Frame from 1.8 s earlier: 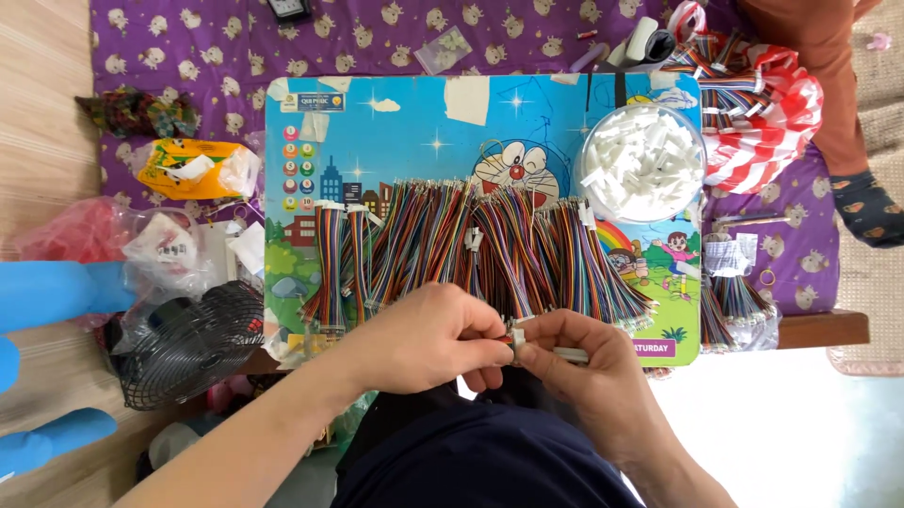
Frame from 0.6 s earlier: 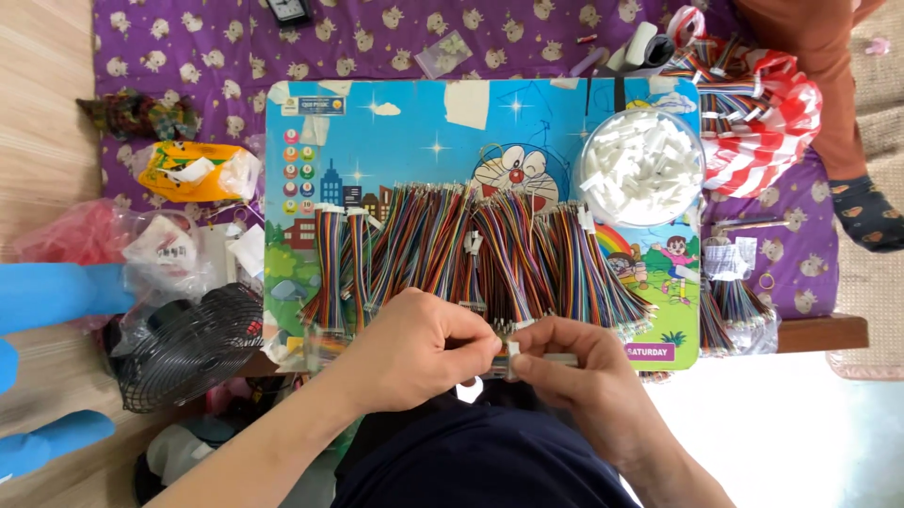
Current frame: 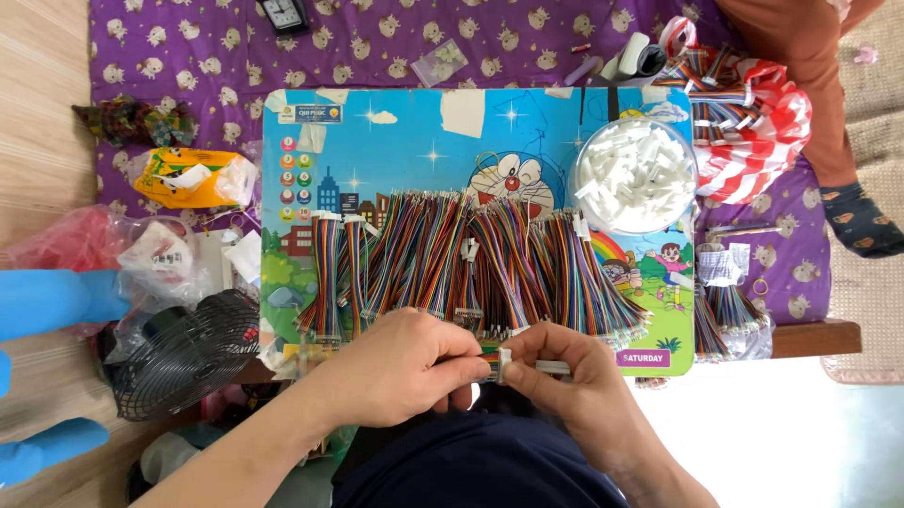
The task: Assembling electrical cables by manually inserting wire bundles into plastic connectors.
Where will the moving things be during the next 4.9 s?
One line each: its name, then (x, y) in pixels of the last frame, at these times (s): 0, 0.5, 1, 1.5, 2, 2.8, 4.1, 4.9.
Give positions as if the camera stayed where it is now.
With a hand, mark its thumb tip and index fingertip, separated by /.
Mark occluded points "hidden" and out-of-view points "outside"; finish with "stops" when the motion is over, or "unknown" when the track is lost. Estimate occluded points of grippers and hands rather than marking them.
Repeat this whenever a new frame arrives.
multicolored wire bundle: (424, 358) (415, 362) (420, 361) (414, 364) (323, 281) (320, 282) hidden hidden
multicolored wire bundle: hidden hidden hidden hidden (503, 270) (493, 303) (454, 335) (460, 395)
white plastic connector: (504, 363) (503, 355) (501, 349) (488, 351) (316, 217) (318, 217) hidden hidden
white plastic connector: (552, 367) (546, 365) (546, 361) (533, 365) hidden hidden hidden hidden
left hand: (491, 370)/(467, 402) (490, 360)/(467, 391) (492, 363)/(461, 376) (475, 363)/(460, 373) (366, 248)/(333, 221) (512, 362)/(533, 357) (420, 244)/(438, 233) (508, 349)/(516, 368)
right hand: (501, 367)/(502, 365) (500, 365)/(503, 358) (501, 355)/(501, 347) (488, 360)/(491, 352) (507, 325)/(529, 323) (519, 359)/(515, 366) (490, 418)/(473, 425) (528, 310)/(494, 328)

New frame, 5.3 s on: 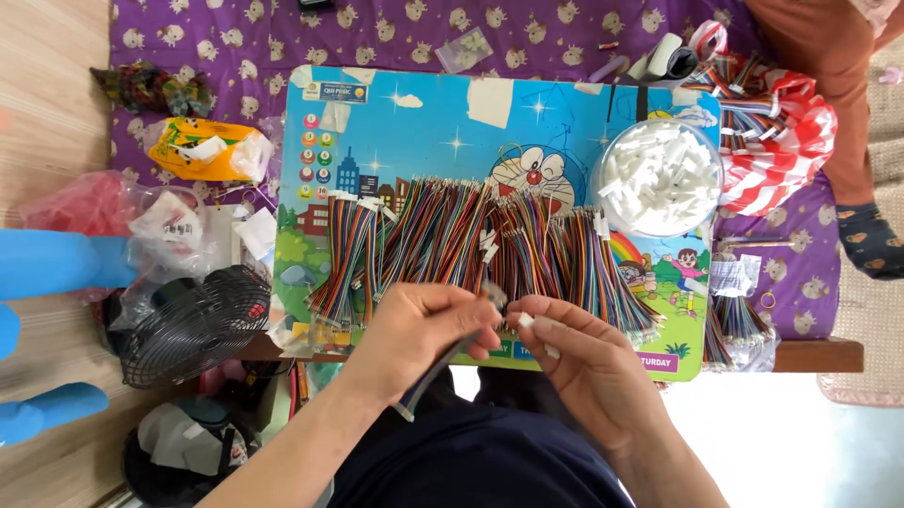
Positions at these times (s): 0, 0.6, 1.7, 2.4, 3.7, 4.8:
multicolored wire bundle: (444, 360) (458, 391) (437, 383) (449, 372) (431, 353) (465, 346)
white plastic connector: (525, 322) (515, 353) (528, 356) (518, 360) (504, 339) (513, 332)
white plastic connector: (551, 351) hidden hidden hidden (548, 358) (554, 378)
left hand: (496, 314)/(502, 326) (522, 391)/(515, 404) (511, 376)/(500, 393) (507, 378)/(482, 389) (498, 357)/(477, 374) (491, 325)/(488, 354)
right hand: (537, 327)/(522, 306) (527, 364)/(506, 358) (540, 366)/(518, 345) (527, 364)/(515, 353) (504, 345)/(501, 337) (514, 338)/(510, 330)

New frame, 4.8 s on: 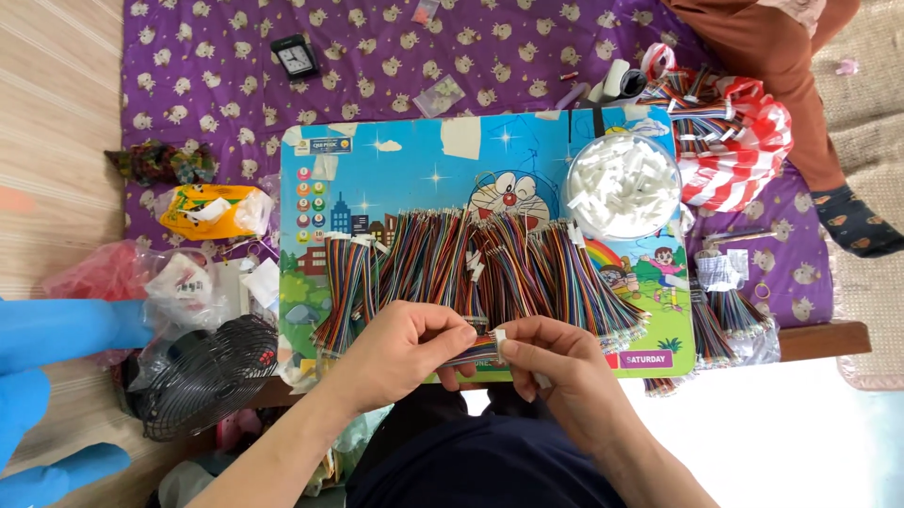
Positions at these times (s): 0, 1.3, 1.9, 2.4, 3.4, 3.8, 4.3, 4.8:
multicolored wire bundle: (455, 357) (428, 355) (422, 349) (394, 341) (408, 350) (405, 346) (408, 338) (393, 336)
white plastic connector: (500, 341) (494, 345) (492, 334) (496, 334) (490, 323) (496, 318) (498, 316) (490, 314)
white plastic connector: (542, 380) (536, 349) (534, 344) (532, 350) (522, 368) (528, 360) (532, 360) (523, 362)
left hand: (476, 335)/(477, 362) (480, 351)/(475, 374) (479, 354)/(467, 369) (479, 349)/(468, 367) (480, 339)/(464, 353) (476, 349)/(469, 357) (472, 334)/(466, 338) (474, 327)/(467, 338)
right hand: (501, 346)/(498, 340) (494, 351)/(489, 349) (494, 340)/(491, 336) (494, 344)/(493, 340) (493, 330)/(489, 331) (505, 321)/(500, 321) (504, 321)/(499, 318) (493, 320)/(488, 319)

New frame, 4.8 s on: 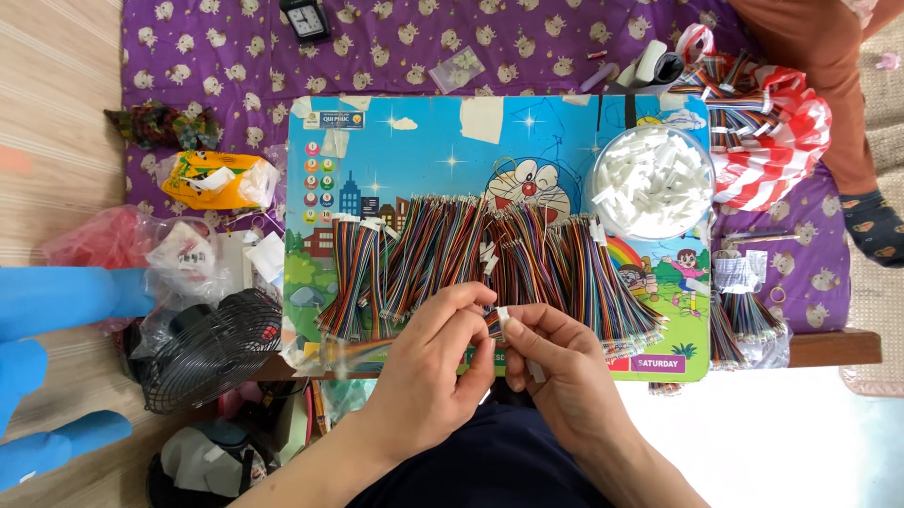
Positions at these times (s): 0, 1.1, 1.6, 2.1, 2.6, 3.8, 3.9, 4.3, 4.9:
multicolored wire bundle: (403, 343) (358, 276) (358, 276) (358, 276) hidden hidden hidden hidden hidden
multicolored wire bundle: hidden (577, 285) (582, 282) (517, 277) (494, 312) (467, 374) (459, 381) (473, 415) (445, 418)
white plastic connector: (503, 317) (366, 213) stops
white plastic connector: (535, 371) hidden hidden hidden hidden (552, 337) (550, 333) (533, 359) (535, 376)
left hand: (489, 337)/(481, 348) (440, 275)/(444, 268) (523, 339)/(525, 347) (547, 336)/(556, 320) (482, 251)/(504, 257) (526, 339)/(533, 337) (523, 348)/(531, 346) (528, 409)/(536, 411) (516, 420)/(510, 431)
right hand: (507, 325)/(501, 323) (573, 345)/(587, 358) (589, 337)/(590, 337) (532, 367)/(559, 401) (523, 398)/(532, 425) (559, 340)/(534, 301) (554, 341)/(537, 303) (534, 371)/(522, 351) (544, 389)/(535, 379)

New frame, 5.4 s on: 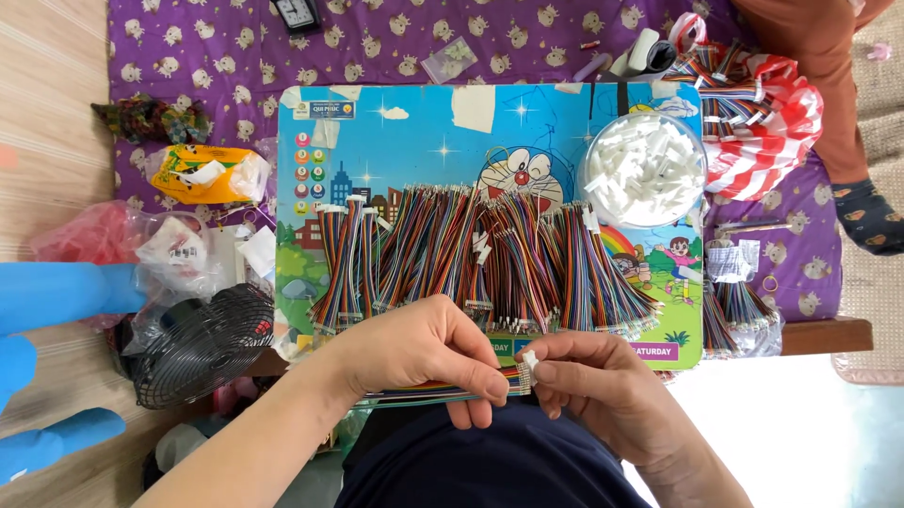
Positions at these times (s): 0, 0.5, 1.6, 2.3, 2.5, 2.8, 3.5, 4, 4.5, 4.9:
multicolored wire bundle: (435, 392) (435, 387) (434, 383) (434, 385) (433, 383) (435, 384) (441, 366) (443, 351) (428, 353) (417, 356)
white plastic connector: (528, 363) (526, 363) (524, 364) (518, 365) (519, 365) (519, 367) (520, 360) (515, 355) (510, 361) (507, 354)
left hand: (507, 392)/(501, 406) (508, 387)/(499, 402) (505, 386)/(491, 394) (499, 390)/(483, 402) (501, 382)/(486, 395) (502, 383)/(490, 398) (509, 378)/(492, 395) (492, 366)/(483, 388) (496, 368)/(481, 392) (496, 348)/(487, 381)
right hand: (540, 375)/(525, 359) (540, 376)/(525, 358) (535, 372)/(519, 357) (525, 372)/(513, 358) (523, 370)/(514, 360) (519, 372)/(512, 366) (518, 364)/(512, 361) (514, 362)/(510, 354) (507, 366)/(506, 363) (505, 362)/(504, 359)

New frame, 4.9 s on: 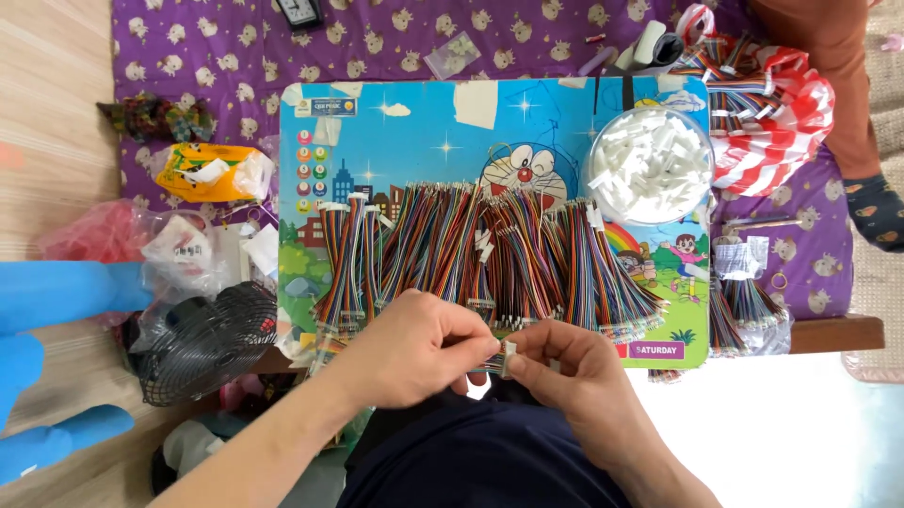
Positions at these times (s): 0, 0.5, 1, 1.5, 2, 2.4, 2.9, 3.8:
multicolored wire bundle: (417, 354) (412, 360) (422, 352) (430, 357) (423, 366) (337, 276) stops
white plastic connector: (508, 353) (501, 369) (507, 352) (507, 350) (492, 345) (330, 220) (343, 222) (343, 222)
left hand: (497, 346)/(488, 380) (493, 370)/(471, 403) (488, 358)/(457, 373) (491, 370)/(475, 374) (487, 365)/(457, 375) (351, 233)/(356, 238) (489, 295)/(500, 290) (535, 339)/(537, 342)
right hand: (506, 360)/(505, 357) (497, 375)/(497, 372) (505, 361)/(504, 354) (507, 359)/(504, 353) (493, 353)/(491, 349) (588, 310)/(598, 323) (600, 325)/(599, 336) (586, 220)/(598, 195)

